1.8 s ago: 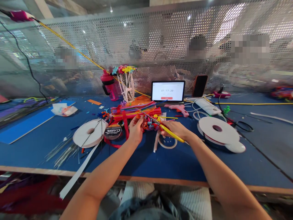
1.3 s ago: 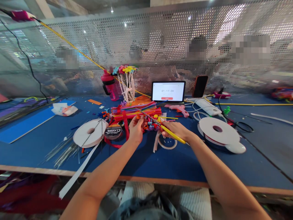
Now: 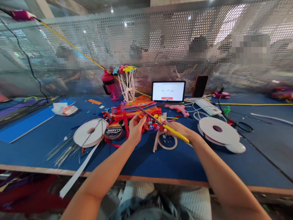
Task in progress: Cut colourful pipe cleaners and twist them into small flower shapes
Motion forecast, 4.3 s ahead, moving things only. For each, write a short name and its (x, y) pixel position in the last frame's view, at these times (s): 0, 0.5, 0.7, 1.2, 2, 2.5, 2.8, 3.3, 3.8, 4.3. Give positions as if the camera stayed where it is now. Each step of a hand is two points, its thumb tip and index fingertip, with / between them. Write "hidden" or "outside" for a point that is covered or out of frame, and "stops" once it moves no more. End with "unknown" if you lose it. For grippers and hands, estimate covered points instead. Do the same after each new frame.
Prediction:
yellow-handled scissors: (165, 126) (164, 126) (164, 126) (164, 127) (164, 127) (164, 127) (164, 127) (173, 119) (179, 123) (181, 125)
small orange strip: (140, 117) (140, 117) (140, 117) (140, 117) (140, 117) (140, 117) (140, 117) (137, 115) (133, 114) hidden
left hand: (146, 117)/(145, 118) (146, 117)/(144, 117) (147, 117)/(145, 117) (147, 117)/(144, 117) (147, 118)/(145, 117) (146, 117)/(144, 117) (147, 118)/(145, 118) (143, 116)/(141, 114) (136, 115)/(138, 111) (142, 116)/(140, 113)
right hand: (162, 130)/(163, 131) (161, 132)/(162, 130) (161, 131)/(163, 131) (161, 131)/(162, 131) (161, 130)/(162, 131) (160, 131)/(162, 131) (160, 131)/(163, 130) (171, 119)/(176, 119) (177, 123)/(185, 122) (177, 123)/(185, 123)

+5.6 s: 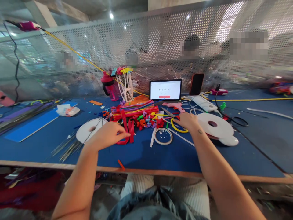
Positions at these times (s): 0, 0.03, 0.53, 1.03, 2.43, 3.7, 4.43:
left hand: (128, 134)/(125, 136) (130, 131)/(129, 132) (129, 169)/(124, 166) (143, 138)/(141, 136) (135, 114)/(136, 110) (98, 108)/(104, 104) (117, 108)/(121, 108)
right hand: (174, 120)/(181, 119) (174, 120)/(181, 119) (174, 120)/(181, 119) (173, 118)/(179, 118) (167, 113)/(166, 112) unknown

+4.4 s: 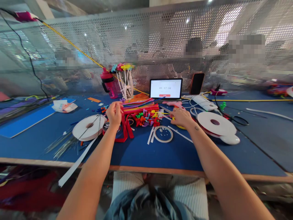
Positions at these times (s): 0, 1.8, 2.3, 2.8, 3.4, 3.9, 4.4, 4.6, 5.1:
red ribbon: (125, 130) (125, 130) (125, 130) (125, 130) (130, 121) (136, 128) stops
thin wire stem: hidden hidden hidden hidden hidden (135, 117) (148, 103) (149, 105) (156, 104)
left hand: (116, 103)/(121, 103) (110, 131)/(110, 133) (102, 134)/(104, 136) (95, 138)/(98, 139) (111, 129)/(113, 129) (123, 123)/(124, 123) (126, 127)/(127, 125) (118, 122)/(120, 119) (155, 110)/(158, 107)
right hand: (172, 120)/(172, 118) (172, 117)/(172, 114) (171, 117)/(171, 114) (172, 118)/(172, 114) (165, 111)/(166, 109) (145, 115)/(145, 103) (162, 92)/(156, 100) (193, 83)/(183, 90) (165, 102)/(158, 103)

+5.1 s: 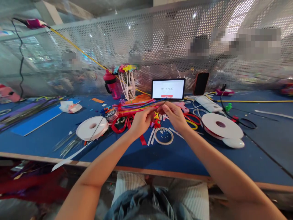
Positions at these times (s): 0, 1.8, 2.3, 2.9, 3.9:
pink glue gun: (182, 106) (198, 138) (191, 142) (169, 138) (169, 138)
thin wire stem: (155, 107) (142, 109) (141, 110) hidden hidden
left hand: (154, 113)/(158, 109) (134, 111)/(137, 110) (133, 113)/(136, 113) (134, 118)/(134, 117) (136, 118)/(136, 119)
right hand: (163, 105)/(157, 106) (207, 149)/(206, 144) (203, 150)/(201, 141) (170, 137)/(179, 141) (175, 129)/(178, 131)

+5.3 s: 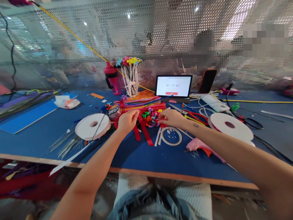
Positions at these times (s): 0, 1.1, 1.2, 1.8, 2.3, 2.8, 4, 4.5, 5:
pink glue gun: (200, 145) (200, 145) (200, 145) (200, 145) (200, 145) (200, 145) (200, 145) (220, 146) (236, 117)
small red flower: hidden hidden hidden (166, 114) (165, 116) (163, 119) (161, 121) (159, 121) (155, 118)
left hand: (139, 113)/(140, 111) (141, 117)/(143, 118) (141, 118)/(143, 118) (147, 120)/(150, 113) (158, 121)/(160, 119) (164, 124)/(164, 116) (159, 123)/(158, 120) (158, 122)/(157, 118) (155, 119)/(152, 117)
right hand: (160, 121)/(162, 120) (157, 122)/(156, 123) (161, 118)/(162, 119) (168, 115)/(167, 116) (166, 117)/(168, 121) (164, 120)/(166, 122) (215, 144)/(220, 144) (216, 147)/(223, 151) (216, 119)/(205, 120)

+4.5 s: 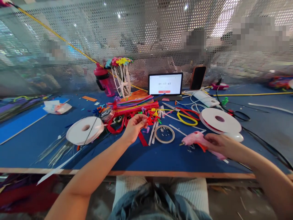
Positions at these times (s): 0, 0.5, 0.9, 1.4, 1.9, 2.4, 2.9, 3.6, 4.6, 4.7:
pink glue gun: (199, 141) (206, 111) (182, 118) (176, 123) (175, 123) (175, 124) (176, 124) stops
right hand: (205, 142)/(212, 144) (202, 114)/(193, 116) (179, 125)/(177, 128) (174, 130)/(174, 136) (175, 130)/(177, 137) (174, 131)/(177, 136) stops

